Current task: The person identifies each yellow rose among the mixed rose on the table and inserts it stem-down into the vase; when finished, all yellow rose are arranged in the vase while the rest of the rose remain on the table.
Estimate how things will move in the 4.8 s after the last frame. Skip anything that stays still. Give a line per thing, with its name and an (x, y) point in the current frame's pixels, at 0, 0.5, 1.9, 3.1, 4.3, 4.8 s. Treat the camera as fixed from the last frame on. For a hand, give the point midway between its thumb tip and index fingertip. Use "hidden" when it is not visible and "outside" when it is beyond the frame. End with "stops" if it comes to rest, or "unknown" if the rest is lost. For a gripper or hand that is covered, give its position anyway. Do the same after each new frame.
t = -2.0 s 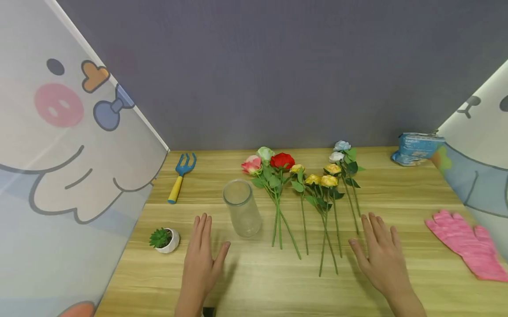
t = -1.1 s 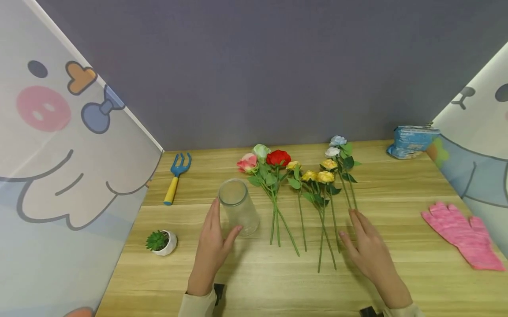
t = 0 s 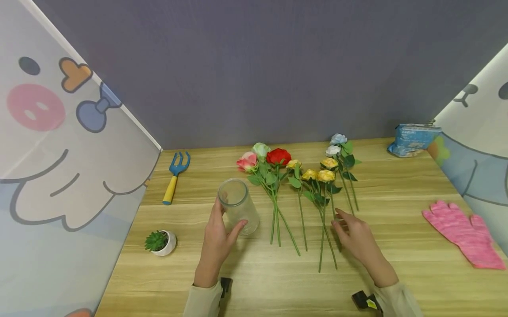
yellow rose: (325, 205) (325, 205) (326, 202) (334, 194) (351, 188) (356, 190)
right hand: (338, 219) (334, 213) (329, 211) (336, 203) (347, 196) (350, 195)

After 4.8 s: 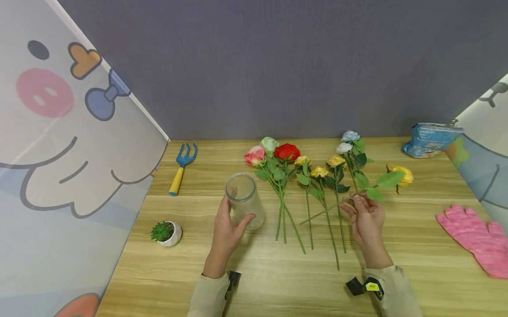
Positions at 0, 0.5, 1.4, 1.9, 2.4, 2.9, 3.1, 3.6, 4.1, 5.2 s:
yellow rose: (367, 191) (371, 191) (372, 182) (371, 170) (365, 160) (357, 151) (353, 149) (345, 146) (334, 145) (301, 143)
right hand: (361, 196) (361, 196) (367, 187) (363, 176) (356, 167) (345, 159) (340, 156) (332, 151) (321, 153) (287, 152)

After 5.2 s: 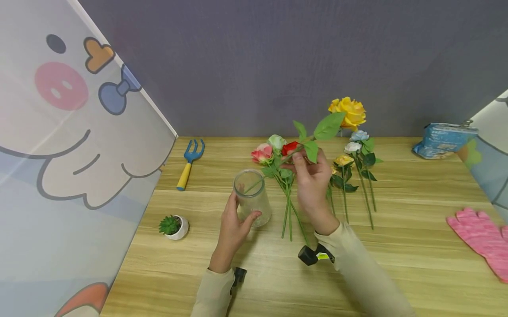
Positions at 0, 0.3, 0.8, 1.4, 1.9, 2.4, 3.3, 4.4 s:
yellow rose: (310, 140) (300, 139) (282, 140) (266, 143) (253, 146) (240, 144) (246, 177) (246, 177)
right hand: (296, 149) (288, 150) (273, 149) (260, 155) (251, 156) (242, 155) (290, 169) (371, 172)

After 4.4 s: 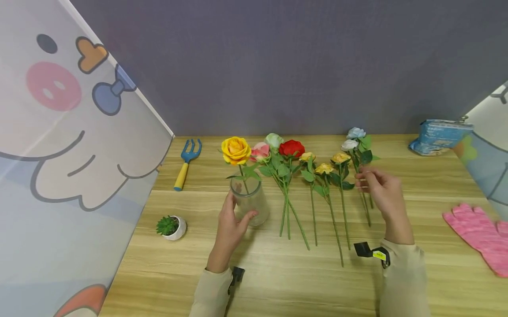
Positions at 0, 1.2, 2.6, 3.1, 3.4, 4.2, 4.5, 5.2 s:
yellow rose: (342, 189) (342, 189) (341, 189) (342, 188) (341, 188) (347, 180) (349, 180) (361, 170)
right hand: (368, 170) (357, 183) (350, 193) (347, 194) (347, 195) (353, 188) (354, 185) (363, 177)

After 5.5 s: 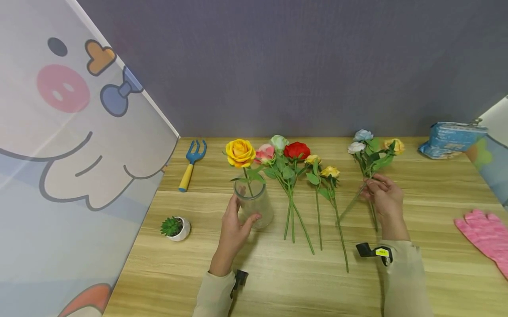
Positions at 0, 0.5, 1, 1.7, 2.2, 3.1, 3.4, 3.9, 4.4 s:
yellow rose: (372, 173) (383, 170) (391, 169) (395, 166) (398, 165) (389, 163) (385, 162) (377, 162) (369, 161)
right hand: (376, 178) (382, 175) (387, 173) (391, 173) (391, 170) (378, 167) (375, 168) (367, 170) (361, 171)

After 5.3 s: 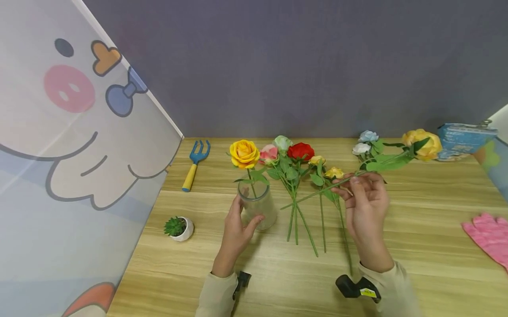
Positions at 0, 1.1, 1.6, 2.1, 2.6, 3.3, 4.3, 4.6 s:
yellow rose: (370, 166) (368, 149) (348, 144) (322, 137) (309, 139) (291, 145) (275, 157) (267, 175)
right hand: (359, 177) (346, 159) (329, 153) (304, 153) (295, 154) (281, 157) (270, 169) (269, 180)

